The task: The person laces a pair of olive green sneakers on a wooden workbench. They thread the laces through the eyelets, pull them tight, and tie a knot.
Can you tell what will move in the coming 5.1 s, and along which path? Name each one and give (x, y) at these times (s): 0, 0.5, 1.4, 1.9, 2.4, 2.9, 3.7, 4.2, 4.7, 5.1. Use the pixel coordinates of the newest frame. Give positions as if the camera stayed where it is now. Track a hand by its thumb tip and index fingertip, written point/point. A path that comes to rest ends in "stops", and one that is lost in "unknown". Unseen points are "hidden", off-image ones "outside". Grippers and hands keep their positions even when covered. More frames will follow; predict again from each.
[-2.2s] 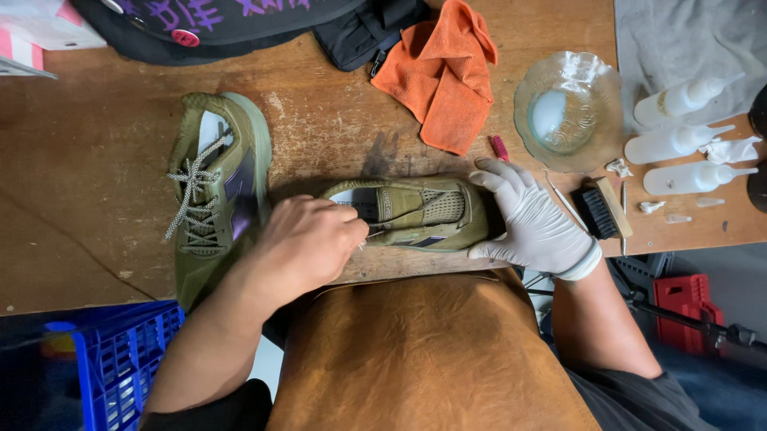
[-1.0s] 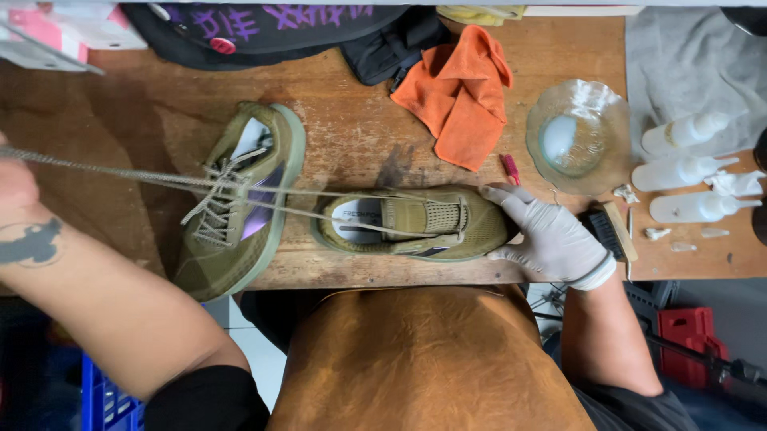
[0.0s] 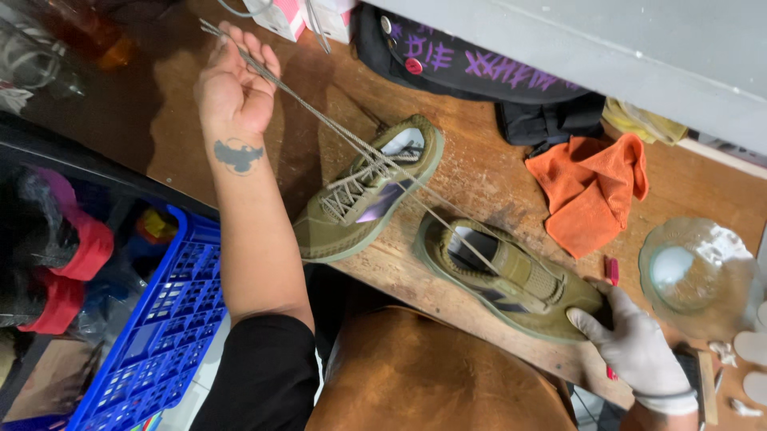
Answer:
olive green sneaker: (515, 281) (527, 293) (517, 282) (517, 276) (542, 289) (528, 278) stops
olive speckled shoelace: (366, 150) (381, 174) (381, 171) (422, 202) (544, 294) (611, 317) (588, 263) (570, 263) (613, 245) (584, 236)
left hand: (232, 43)/(230, 27) (245, 67)/(233, 53) (214, 66)/(201, 58) (321, 39)/(323, 44) (523, 229)/(543, 208) (746, 291)/outside (596, 219)/(609, 223) (530, 135)/(534, 128) (550, 200)/(567, 183) (573, 275)/(577, 254)
right hand: (573, 318)/(586, 286) (593, 325)/(602, 292) (596, 302)/(600, 276) (593, 316)/(597, 295) (558, 339)/(577, 309) (567, 302)/(590, 268) (617, 273)/(647, 218) (591, 319)/(567, 308) (676, 207)/(655, 206) (644, 204)/(620, 192)

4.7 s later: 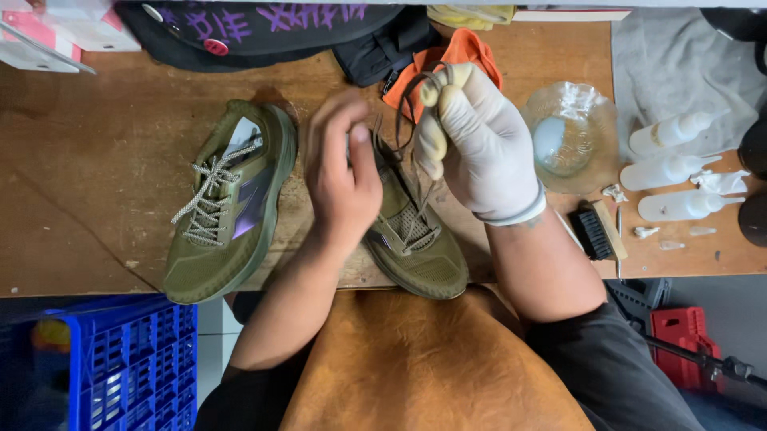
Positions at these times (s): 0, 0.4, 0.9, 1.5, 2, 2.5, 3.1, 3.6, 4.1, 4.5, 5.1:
olive green sneaker: (405, 221) (405, 221) (405, 221) (405, 221) (388, 206) (394, 199) stops
olive speckled shoelace: (413, 162) (402, 159) (406, 218) (376, 233) (393, 244) (392, 242) (398, 240) (457, 231) (444, 266) (426, 219) (423, 231)
left hand: (362, 136)/(366, 111) (419, 200)/(415, 178) (315, 246)/(327, 218) (187, 252)/(176, 235) (361, 218)/(342, 188) (347, 243)/(339, 222) (349, 238)/(351, 242) (432, 240)/(442, 228) (435, 254)/(434, 255) (341, 197)/(342, 196) (426, 238)/(427, 197)
right hand: (446, 95)/(435, 102) (420, 105)/(399, 101) (462, 136)/(465, 104) (480, 193)/(474, 170) (415, 226)/(429, 206) (432, 240)/(437, 240) (467, 206)/(474, 202) (492, 210)/(490, 197) (504, 306)/(491, 326) (538, 207)/(543, 229) (431, 246)/(424, 213)

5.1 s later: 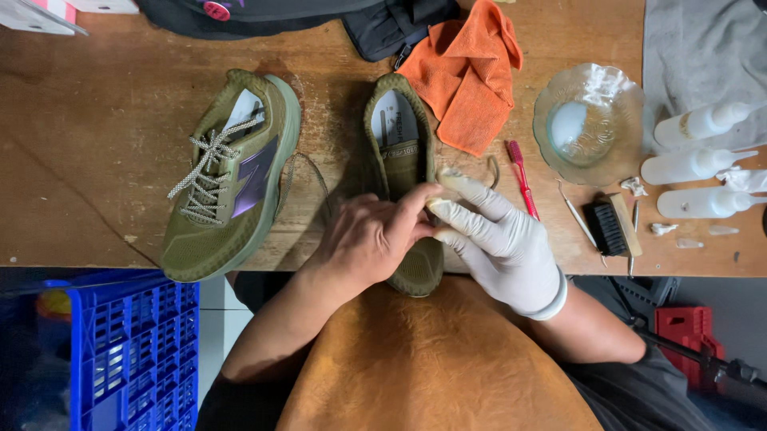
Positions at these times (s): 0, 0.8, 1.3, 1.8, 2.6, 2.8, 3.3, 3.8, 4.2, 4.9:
olive speckled shoelace: (431, 218) (440, 210) (437, 217) (435, 212) (403, 210) (383, 198) (406, 206) (394, 207) (388, 210) (425, 218)
left hand: (434, 225)/(437, 181) (419, 210)/(422, 207) (430, 211)/(430, 211) (427, 214)/(427, 212) (333, 189)/(342, 189) (215, 171)/(222, 161) (367, 187)/(370, 193) (342, 166)/(349, 169) (319, 157)/(328, 163) (364, 216)/(374, 199)
right hand: (439, 234)/(434, 199) (448, 212)/(446, 199) (439, 214)/(461, 217) (436, 211)/(448, 207) (448, 219)/(451, 219) (442, 224)/(448, 225) (445, 223)/(445, 224) (449, 214)/(424, 200) (440, 206)/(428, 203) (535, 268)/(516, 202)

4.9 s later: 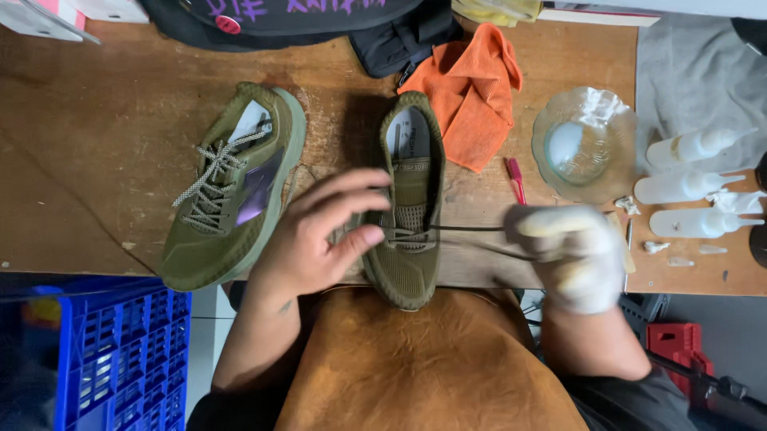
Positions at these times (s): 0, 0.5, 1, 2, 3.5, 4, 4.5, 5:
olive speckled shoelace: (431, 233) (408, 234) (403, 229) (408, 243) (401, 238) stops
left hand: (374, 231)/(383, 215) (340, 217)/(342, 198) (252, 204)/(244, 149) (420, 279)/(416, 227) (387, 243)/(380, 247) (385, 246)/(378, 250) (384, 243)/(377, 245) (374, 234)/(376, 246)
right hand: (538, 285)/(520, 220) (464, 211)/(461, 208) (436, 246)/(436, 231) (421, 247)/(423, 226) (408, 228)/(398, 226) (404, 235)/(398, 226) (402, 239)/(396, 230) (398, 238)/(396, 231)

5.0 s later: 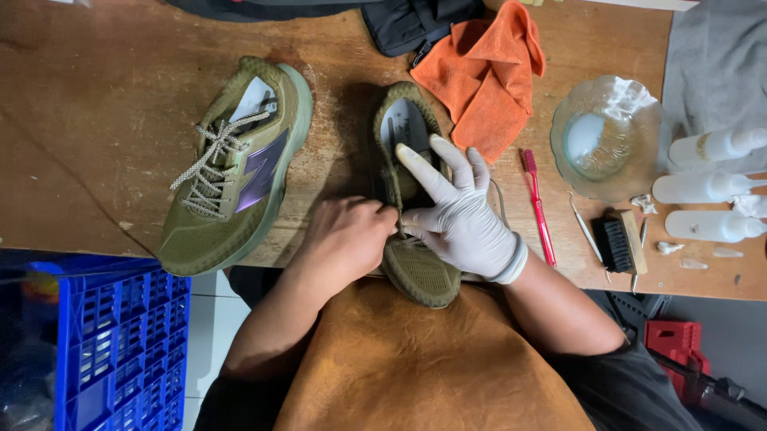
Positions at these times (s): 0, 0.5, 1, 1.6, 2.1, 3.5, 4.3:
olive speckled shoelace: (407, 235) (447, 213) (420, 239) (425, 217) (419, 232) (482, 219) (433, 211)
left hand: (381, 225)/(382, 237) (414, 242)/(408, 230) (401, 241)/(396, 243) (390, 235)/(391, 237) (404, 246)/(401, 221) (451, 203)/(449, 209) (248, 228)/(247, 189)
right hand: (406, 229)/(404, 221) (557, 141)/(556, 118) (430, 228)/(421, 207) (510, 171)/(502, 173) (435, 216)/(446, 190) (629, 225)/(605, 234) (624, 138)/(602, 136)

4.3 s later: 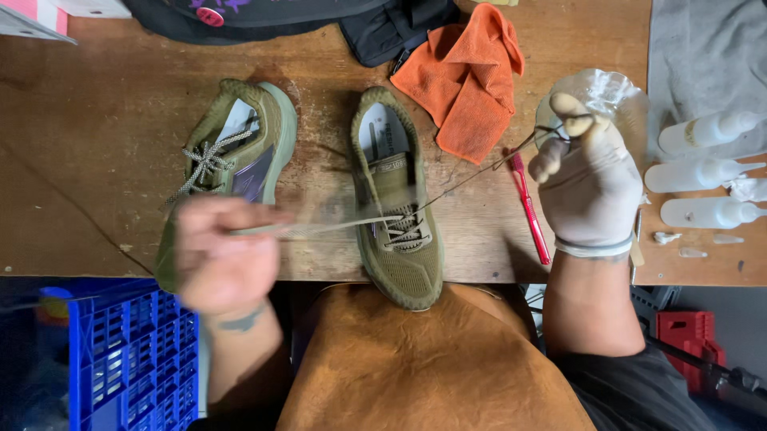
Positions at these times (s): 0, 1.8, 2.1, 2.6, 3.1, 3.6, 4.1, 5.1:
left hand: (227, 246)/(224, 209) (405, 224)/(395, 224) (401, 209)/(411, 194) (426, 208)/(413, 201) (404, 209)/(404, 206) (413, 209)/(414, 207) (416, 211)/(413, 208) (402, 210)/(398, 215)
right hand: (594, 133)/(572, 132) (480, 224)/(463, 196) (442, 212)/(428, 206) (423, 224)/(421, 196) (430, 208)/(434, 201) (426, 208)/(431, 202) (429, 228)/(438, 221) (432, 239)/(444, 233)

